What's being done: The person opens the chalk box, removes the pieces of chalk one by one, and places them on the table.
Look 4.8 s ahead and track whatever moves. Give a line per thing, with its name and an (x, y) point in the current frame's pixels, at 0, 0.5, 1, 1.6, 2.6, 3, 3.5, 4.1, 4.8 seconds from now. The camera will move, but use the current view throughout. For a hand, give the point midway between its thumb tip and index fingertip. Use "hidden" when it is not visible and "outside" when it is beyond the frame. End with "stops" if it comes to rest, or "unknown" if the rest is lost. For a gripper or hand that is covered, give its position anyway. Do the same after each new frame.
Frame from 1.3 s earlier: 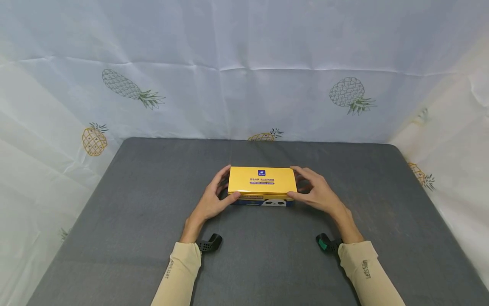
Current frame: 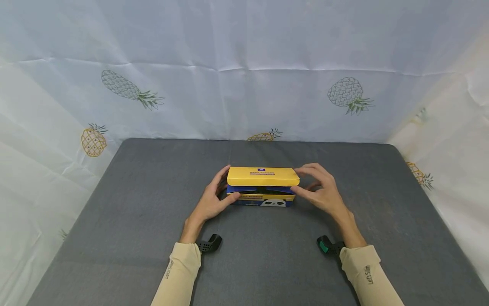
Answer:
right hand: (295, 182) (294, 186) (295, 180) (294, 161) (295, 155) (290, 156) (288, 162) (286, 179) (285, 178)

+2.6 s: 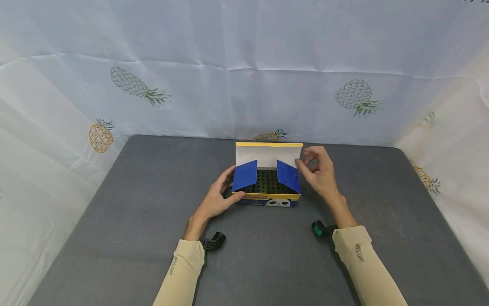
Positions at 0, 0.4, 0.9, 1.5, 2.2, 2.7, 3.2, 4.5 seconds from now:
right hand: (301, 156) (296, 157) (294, 163) (291, 180) stops

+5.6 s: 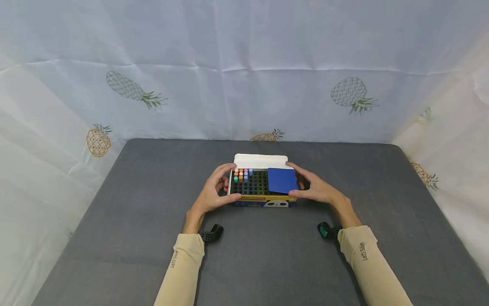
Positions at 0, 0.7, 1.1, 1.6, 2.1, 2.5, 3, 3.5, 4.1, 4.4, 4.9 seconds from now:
right hand: (288, 178) (277, 177) (276, 172) (301, 166) (318, 179) (305, 185) (300, 187) (302, 182) (282, 171) (263, 170) (250, 171)

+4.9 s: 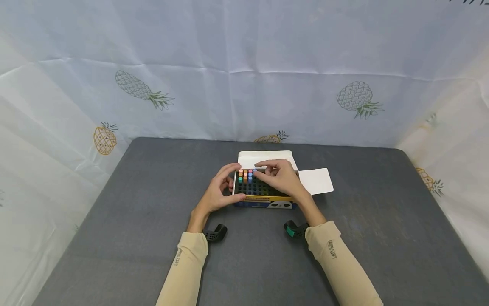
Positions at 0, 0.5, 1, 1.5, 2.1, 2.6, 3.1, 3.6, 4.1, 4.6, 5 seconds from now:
blue chalk stick: (254, 171) (255, 172) (255, 172) (256, 170) (261, 166) (291, 178) (333, 200) (338, 216) stops
right hand: (255, 172) (255, 173) (254, 173) (255, 171) (263, 161) (298, 172) (339, 194) (341, 207) (340, 204) (336, 208) (337, 207)

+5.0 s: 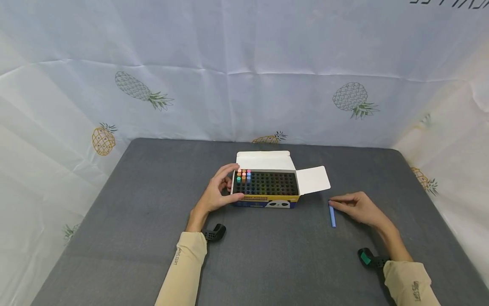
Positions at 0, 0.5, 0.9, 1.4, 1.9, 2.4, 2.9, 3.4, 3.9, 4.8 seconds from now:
blue chalk stick: (249, 178) (249, 178) (249, 178) (249, 178) (249, 178) (249, 178) (249, 178) (248, 177) (249, 176) (261, 167)
right hand: (334, 206) (334, 206) (338, 202) (340, 171) (290, 165) (251, 180) (249, 182) (249, 178) (246, 177) (265, 163)

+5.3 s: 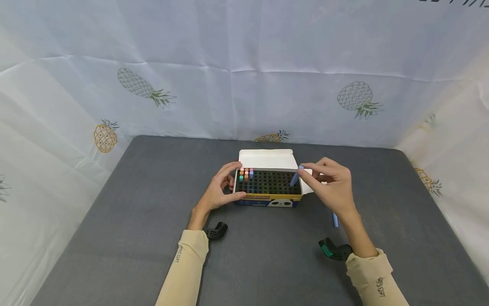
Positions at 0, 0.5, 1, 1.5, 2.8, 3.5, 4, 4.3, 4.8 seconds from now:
blue chalk stick: (296, 177) (337, 196) (348, 215) stops
right hand: (303, 172) (346, 191) (355, 207) (350, 206) (346, 203) (356, 180) (323, 164) (299, 161) (258, 170)

